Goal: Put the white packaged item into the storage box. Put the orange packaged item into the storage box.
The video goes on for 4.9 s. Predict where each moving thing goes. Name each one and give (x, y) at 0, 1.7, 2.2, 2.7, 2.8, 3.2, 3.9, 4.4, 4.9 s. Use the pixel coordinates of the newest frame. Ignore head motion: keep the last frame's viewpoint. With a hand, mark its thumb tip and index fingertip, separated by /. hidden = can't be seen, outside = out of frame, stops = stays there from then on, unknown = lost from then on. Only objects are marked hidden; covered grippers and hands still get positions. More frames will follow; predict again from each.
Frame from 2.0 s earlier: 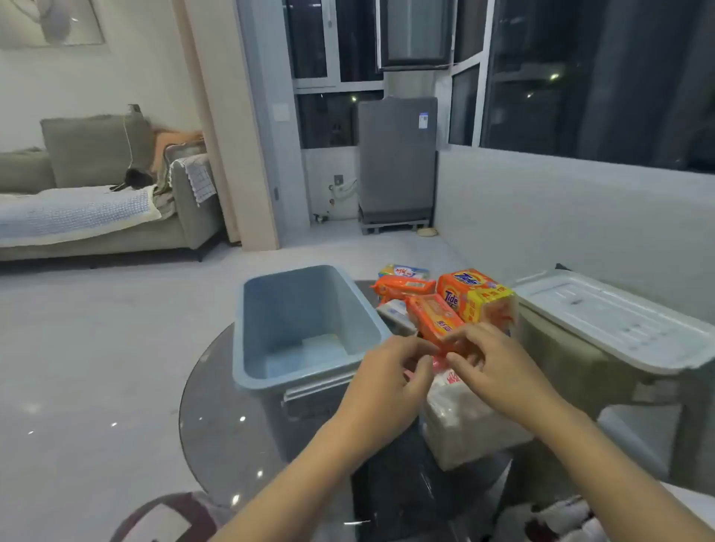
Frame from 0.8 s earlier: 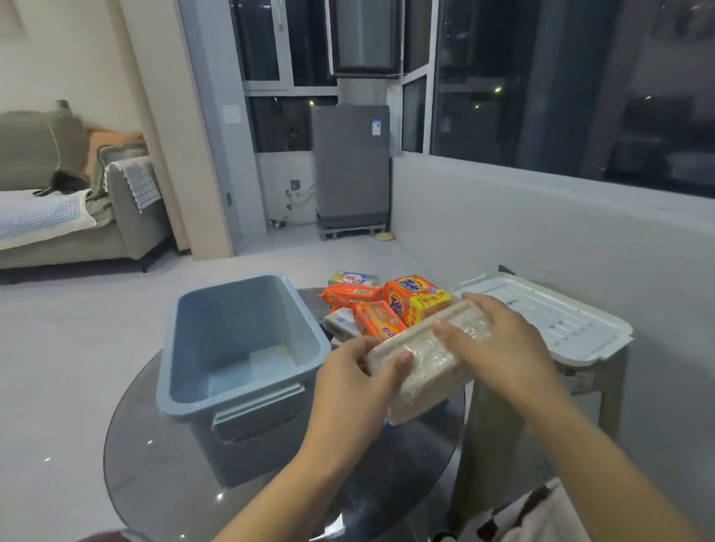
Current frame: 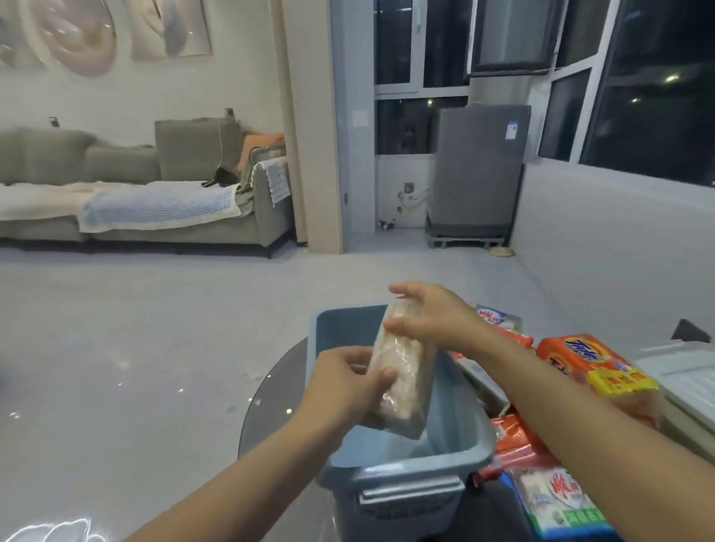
large white soap pack in clear wrap: (402, 367) (409, 387) (415, 393) (415, 402) stops
orange and yellow Tide soap pack: (598, 375) (598, 375) (598, 375) (584, 384) (583, 385) (579, 373) (404, 315) (370, 325) (361, 370)
left hand: (394, 369)/(398, 360) (403, 387)/(396, 393) (429, 353)/(417, 359) (448, 343)/(451, 332) (448, 345)/(451, 333) (449, 343)/(455, 333) (402, 278)/(402, 293) (338, 278)/(342, 308) (333, 325)/(328, 309)
right hand: (383, 320)/(387, 285) (433, 346)/(436, 314) (459, 342)/(456, 322) (547, 360)/(568, 331) (550, 359)/(566, 330) (552, 347)/(571, 316) (382, 307)/(401, 256) (370, 303)/(370, 315) (358, 351)/(362, 357)

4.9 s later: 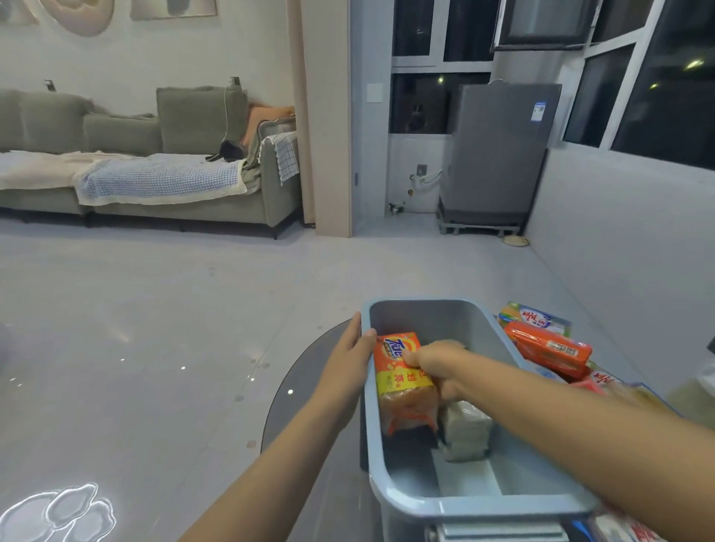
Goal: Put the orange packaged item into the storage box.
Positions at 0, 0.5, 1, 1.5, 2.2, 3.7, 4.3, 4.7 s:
orange and yellow Tide soap pack: (403, 380) (402, 396) (409, 390) stops
orange wrapped soap bar: (547, 345) (547, 345) (547, 345) (540, 343) (531, 340) (471, 341) (449, 418) (423, 445)
left hand: (372, 328)/(364, 308) (370, 327)/(362, 307) (374, 324)/(369, 313) (471, 302)/(464, 286) (511, 307)/(505, 301) (454, 297)/(469, 314) (442, 365)/(446, 372) (412, 372)/(417, 366)
right hand: (397, 357)/(400, 363) (398, 372)/(387, 379) (408, 337)/(410, 331) (521, 315)/(506, 307) (527, 348)/(529, 323) (465, 331)/(467, 295) (447, 367)/(437, 369) (419, 420)/(427, 419)

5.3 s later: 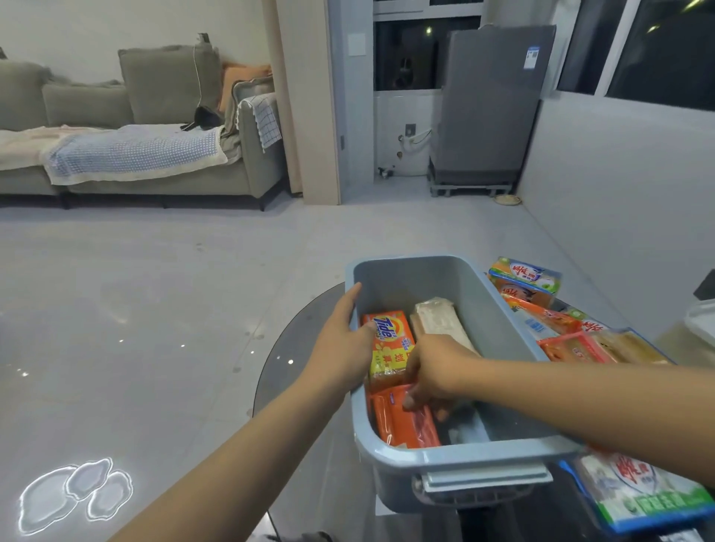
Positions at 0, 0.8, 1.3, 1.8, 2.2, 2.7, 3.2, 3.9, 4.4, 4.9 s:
orange wrapped soap bar: (578, 350) (578, 350) (578, 350) (578, 350) (598, 393) (617, 372) (509, 297) (438, 386) (415, 402) (401, 410)
orange wrapped soap bar: (562, 428) (562, 428) (562, 428) (562, 428) (562, 428) (562, 428) (562, 428) (577, 414) (582, 369) (582, 343)
left hand: (370, 316)/(360, 277) (368, 319)/(363, 279) (384, 306)/(380, 276) (535, 295)/(548, 280) (587, 351)/(562, 346) (623, 328)/(600, 339) (519, 243)/(503, 259) (474, 338)/(444, 347) (437, 367)/(431, 365) (415, 390)/(400, 378)
right hand: (399, 403)/(408, 384) (393, 420)/(404, 391) (423, 346)/(413, 332) (571, 314)/(569, 305) (593, 373)/(602, 362) (613, 355)/(622, 343) (552, 402)/(538, 372) (532, 416)/(531, 379) (553, 357)/(558, 345) (567, 298)/(564, 316)

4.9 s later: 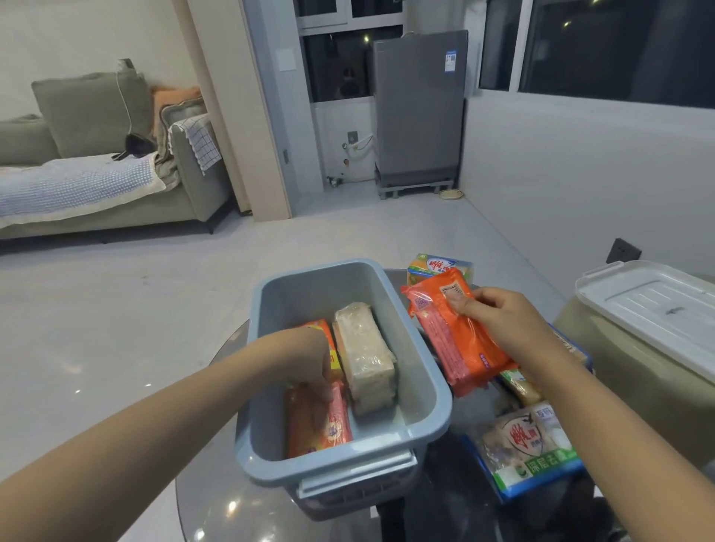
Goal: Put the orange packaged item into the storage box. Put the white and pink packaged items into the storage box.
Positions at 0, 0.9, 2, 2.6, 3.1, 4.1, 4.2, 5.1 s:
orange wrapped soap bar: (457, 330) (386, 318) (363, 335) stops
white soap pack with blue print: (459, 325) (459, 325) (459, 325) (459, 325) (482, 326) (494, 327) (497, 324) (538, 233)
pink and white soap pack with red flower: (452, 359) (452, 359) (452, 359) (452, 359) (452, 359) (470, 353) (471, 349) (461, 295)
left hand: (330, 396)/(319, 387) (375, 276)/(381, 281) (360, 304)/(340, 326) (422, 261)/(428, 256) (457, 335)/(424, 328) (472, 332)/(459, 338) (475, 327)/(465, 334) (451, 218)/(450, 256)
right hand: (443, 290)/(448, 306) (377, 269)/(380, 288) (390, 313)/(374, 293) (482, 313)/(476, 309) (454, 342)/(466, 326) (475, 367)/(473, 321) (477, 365)/(474, 317) (480, 272)/(462, 274)

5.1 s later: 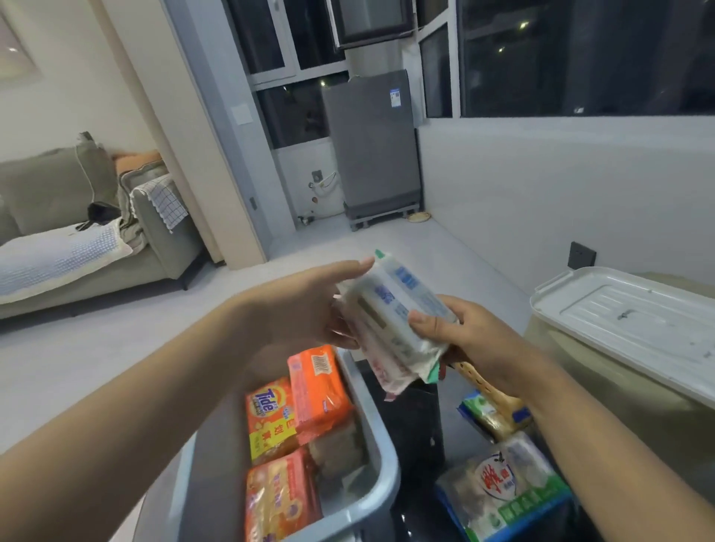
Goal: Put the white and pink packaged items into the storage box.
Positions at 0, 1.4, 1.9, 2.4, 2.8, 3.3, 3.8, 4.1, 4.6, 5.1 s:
white soap pack with blue print: (398, 310) (301, 373) (304, 379) (302, 383) (307, 389) (299, 467) (339, 481) (338, 481) (345, 472) (342, 473)
pink and white soap pack with red flower: (380, 355) (346, 480) (343, 489) (344, 491) (335, 488) hidden hidden hidden hidden hidden
left hand: (372, 270)/(387, 302) (339, 469)/(335, 447) (336, 473)/(326, 462) (341, 460)/(321, 452) (310, 442)/(331, 432) (302, 419)/(300, 426) (348, 459)/(328, 459) (350, 462)/(324, 447) (352, 490)/(325, 450) (351, 451)/(317, 454)
right hand: (407, 321)/(397, 321) (339, 340)/(346, 353) (334, 347)/(341, 351) (329, 355)/(331, 341) (332, 359)/(330, 345) (327, 397)/(327, 393) (342, 398)/(326, 383) (343, 399)/(328, 376) (344, 395)/(333, 379) (346, 400)/(335, 384)

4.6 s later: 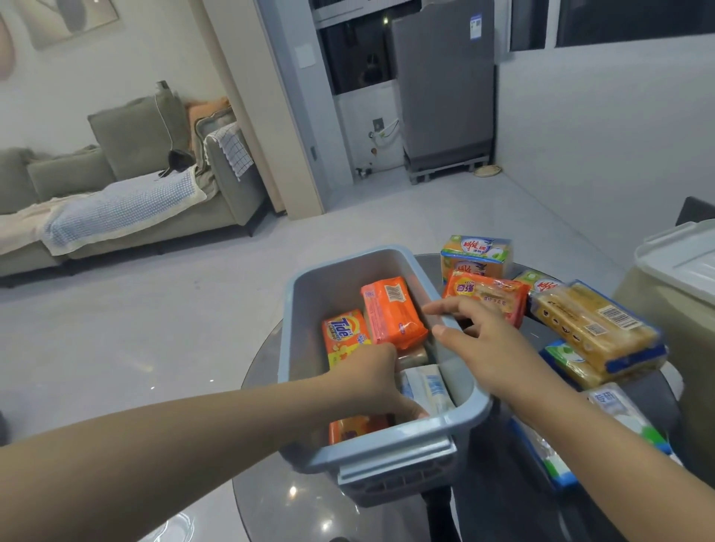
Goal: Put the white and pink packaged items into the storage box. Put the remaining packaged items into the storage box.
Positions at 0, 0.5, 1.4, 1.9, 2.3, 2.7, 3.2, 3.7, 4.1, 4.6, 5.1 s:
orange wrapped soap bar: (486, 296) (486, 296) (477, 298) (474, 250) (445, 254) (395, 298) (396, 298) (391, 293) stops
soap multipack with blue-green label and red logo: (476, 257) (476, 257) (476, 257) (476, 257) (476, 257) (476, 257) (476, 257) (476, 257) (487, 264) (478, 267) (470, 227)
yellow soap multipack with blue edge and barcode: (598, 326) (598, 326) (598, 326) (598, 326) (598, 326) (598, 326) (598, 326) (590, 328) (579, 334) (565, 318) (587, 302)
left hand: (427, 412)/(401, 374) (428, 377)/(392, 378) (389, 276)/(400, 283) (401, 262)/(417, 268) (418, 235)/(428, 247) (375, 280)/(379, 295) (389, 271)/(369, 288) (480, 248)/(468, 235) (507, 258)/(504, 238) (477, 275)/(499, 238) (471, 231)/(496, 183)
right hand: (430, 322)/(420, 305) (432, 326)/(421, 310) (478, 320)/(497, 278) (466, 270)/(493, 222) (446, 275)/(475, 214) (445, 301)/(440, 279) (438, 308)/(428, 288) (569, 300)/(582, 281) (545, 306)/(558, 289) (532, 298)/(544, 268) (551, 278)/(568, 247)

